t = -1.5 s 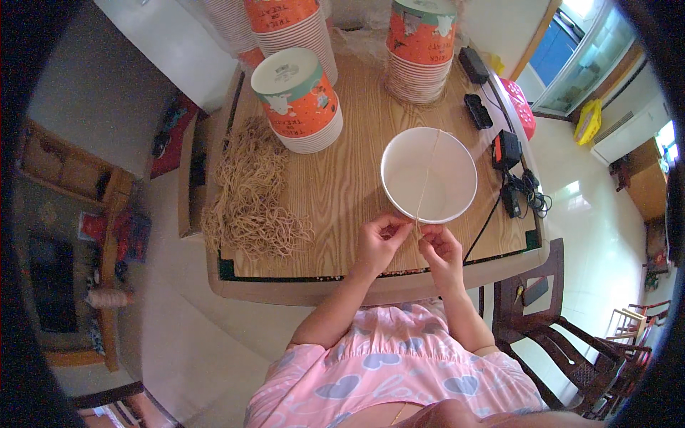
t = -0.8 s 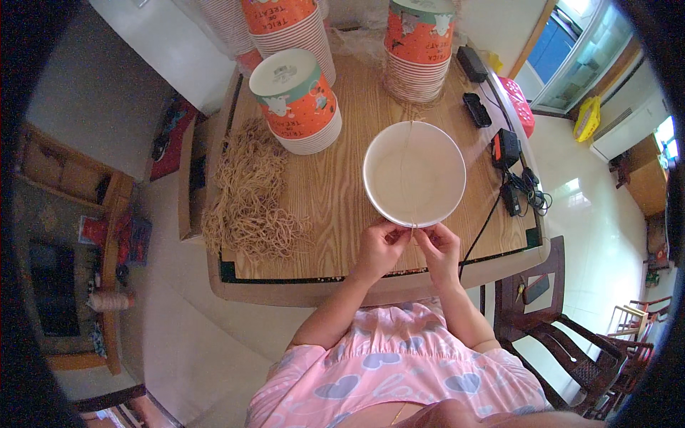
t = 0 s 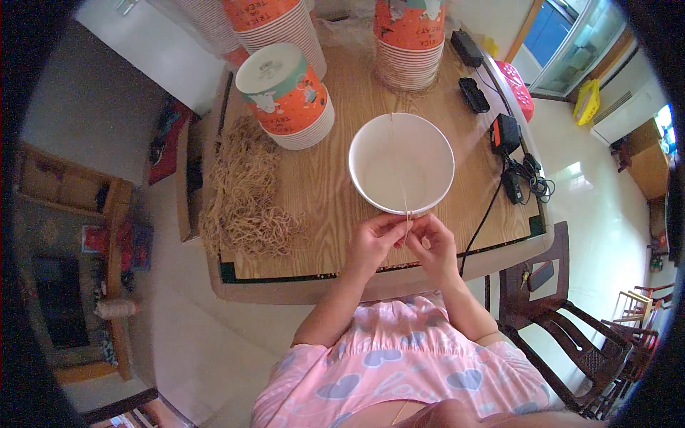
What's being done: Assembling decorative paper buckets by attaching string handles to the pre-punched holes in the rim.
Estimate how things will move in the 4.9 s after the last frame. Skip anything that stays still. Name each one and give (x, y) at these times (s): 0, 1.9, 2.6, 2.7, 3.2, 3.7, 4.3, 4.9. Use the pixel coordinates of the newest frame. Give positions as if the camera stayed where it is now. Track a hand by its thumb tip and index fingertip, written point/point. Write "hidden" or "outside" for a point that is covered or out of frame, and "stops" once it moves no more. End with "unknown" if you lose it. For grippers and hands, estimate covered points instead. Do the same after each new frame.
orange Halloween paper bucket: (401, 165) (414, 171) (415, 170) (422, 167) (425, 162) (429, 165) (429, 167) (450, 169)
piece of tan twine: (406, 196) (416, 204) (417, 201) (420, 201) (429, 199) (427, 200) (427, 201) (439, 198)
left hand: (405, 223)/(408, 217) (410, 227)/(414, 225) (414, 225)/(416, 228) (410, 221)/(411, 223) (419, 213)/(424, 216) (421, 218)/(426, 220) (422, 219)/(426, 219) (416, 218)/(422, 220)
right hand: (406, 234)/(411, 234) (421, 233)/(424, 230) (424, 232)/(428, 231) (422, 236)/(425, 232) (429, 221)/(432, 222) (433, 228)/(437, 228) stops

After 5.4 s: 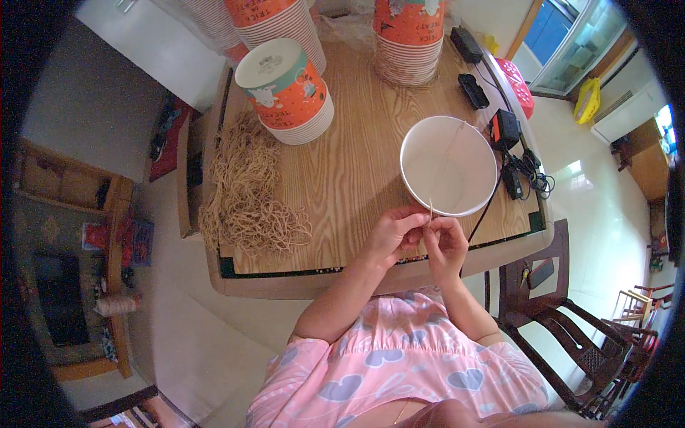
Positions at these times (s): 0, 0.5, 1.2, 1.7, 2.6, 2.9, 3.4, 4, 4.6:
orange Halloween paper bucket: (448, 167) (449, 166) (445, 242) (427, 229) (415, 241) (418, 252) (423, 266) (412, 227) (419, 216)
piece of tan twine: (432, 197) (424, 218) (425, 214) (409, 195) (413, 261) (416, 267) (419, 265) (427, 229) (430, 226)
left hand: (422, 215)/(426, 214) (415, 207)/(420, 209) (405, 236)/(403, 216) (368, 226)/(376, 194) (391, 254)/(400, 241) (400, 269)/(407, 258) (405, 284)/(418, 273) (392, 279)/(403, 278) (386, 262)/(386, 257)
right hand: (426, 230)/(431, 226) (430, 252)/(436, 248) (472, 233)/(465, 207) (498, 239)/(493, 168) (463, 240)/(464, 219) (434, 263)/(435, 251) (427, 256)/(423, 249) (455, 199)/(446, 179) (480, 190)/(470, 167)

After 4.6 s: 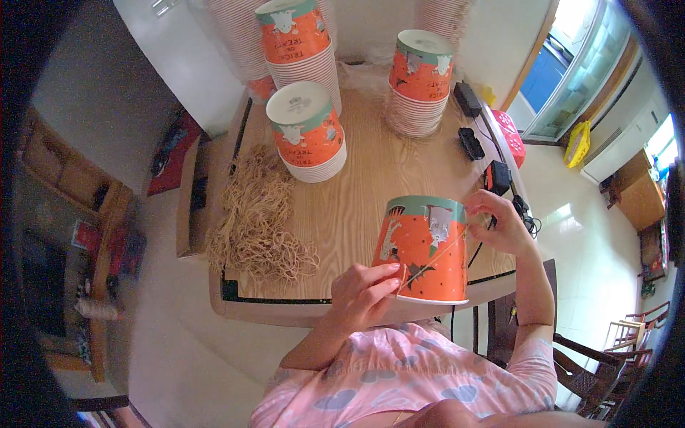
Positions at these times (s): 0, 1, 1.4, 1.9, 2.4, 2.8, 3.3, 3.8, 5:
orange Halloween paper bucket: (422, 251) (440, 30) (424, 46) (424, 55) (423, 63) stops
left hand: (393, 289)/(396, 282) (388, 252)/(388, 248) (391, 255)/(391, 250) (392, 255)/(391, 250) (391, 256)/(391, 250) (390, 257)/(390, 250) (267, 163)/(264, 158) (279, 159)/(280, 160) (282, 157)/(282, 158)
right hand: (474, 229)/(467, 210) (477, 34)/(475, 19) (457, 39)/(454, 25) unknown

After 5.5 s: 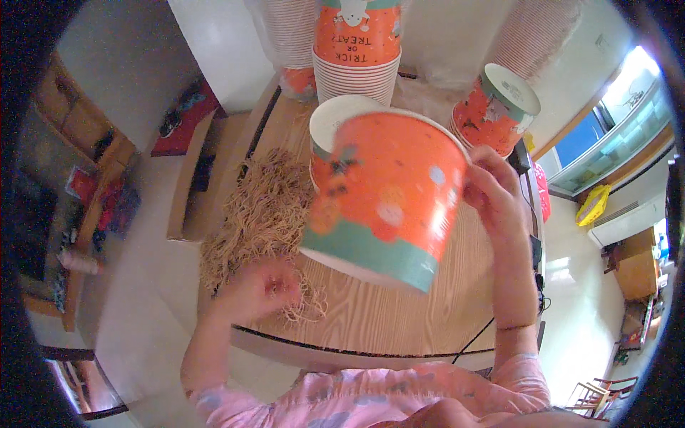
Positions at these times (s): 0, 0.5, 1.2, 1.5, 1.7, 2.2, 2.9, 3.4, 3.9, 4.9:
orange Halloween paper bucket: (387, 198) (477, 313) (521, 328) (495, 327) (455, 305) (433, 290) (423, 293) stops
piece of tan twine: hidden hidden hidden hidden hidden hidden (273, 291) (365, 360) (370, 358) (380, 358)
left hand: (297, 298)/(292, 294) outside/(295, 427) outside/(319, 426) (288, 425)/(294, 423) (300, 413)/(309, 409) (314, 322)/(312, 319) (271, 292)/(268, 294) (362, 365)/(361, 361) (374, 369)/(373, 365) (364, 359)/(363, 359)
right hand: (472, 169)/(466, 165) (536, 287)/(536, 281) (583, 317)/(585, 313) (560, 319)/(559, 308) (506, 321)/(506, 314) (460, 331)/(459, 323) (424, 366)/(421, 365) (373, 359)/(367, 358) (373, 357)/(369, 355) (395, 371)/(392, 361)

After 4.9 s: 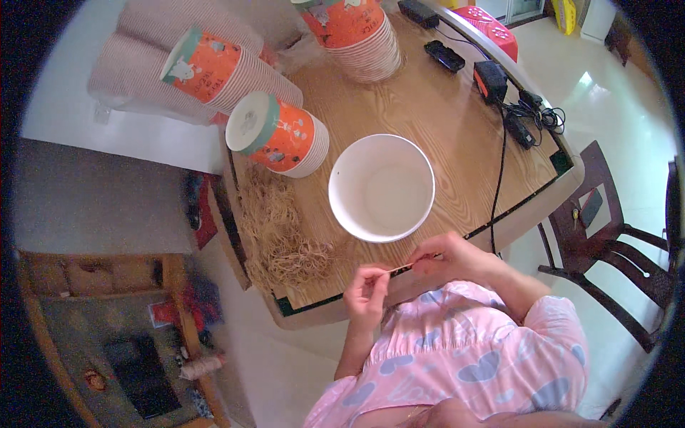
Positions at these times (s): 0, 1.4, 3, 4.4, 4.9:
piece of tan twine: (398, 267) (413, 253) (409, 205) (418, 229) (409, 203)
left hand: (385, 276)/(384, 276) (401, 260)/(401, 254) (391, 206)/(390, 202) (408, 234)/(410, 227) (399, 206)/(397, 205)
right hand: (420, 272)/(413, 264) (431, 250)/(429, 242) (434, 227)/(426, 217) (425, 232)/(427, 229) (425, 208)/(424, 198)

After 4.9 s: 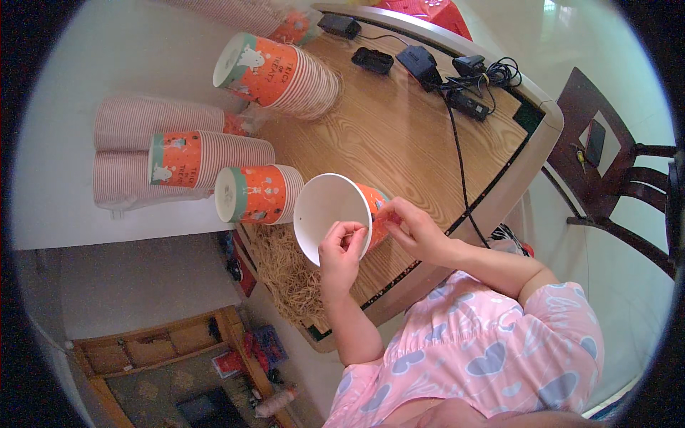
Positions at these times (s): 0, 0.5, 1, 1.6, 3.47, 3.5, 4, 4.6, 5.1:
orange Halloween paper bucket: (339, 217) (339, 217) (339, 217) (339, 217) (361, 191) (357, 191) (346, 196) (345, 203) (341, 208)
piece of tan twine: (371, 225) (370, 226) (371, 226) (379, 222) (399, 232) (397, 231) (390, 228) (389, 236) (391, 241)
left hand: (363, 230)/(361, 230) (359, 230)/(361, 229) (362, 231)/(363, 230) (362, 232)/(361, 223) (392, 235)/(394, 234) (393, 235)/(395, 233) (385, 240)/(384, 240) (390, 252)/(383, 251) (394, 258)/(383, 257)
right hand: (389, 224)/(383, 216) (384, 229)/(382, 220) (383, 230)/(381, 221) (390, 225)/(389, 217) (409, 236)/(406, 232) (410, 235)/(408, 232) (401, 229)/(402, 235) (399, 236)/(400, 235) (398, 235)/(397, 232)

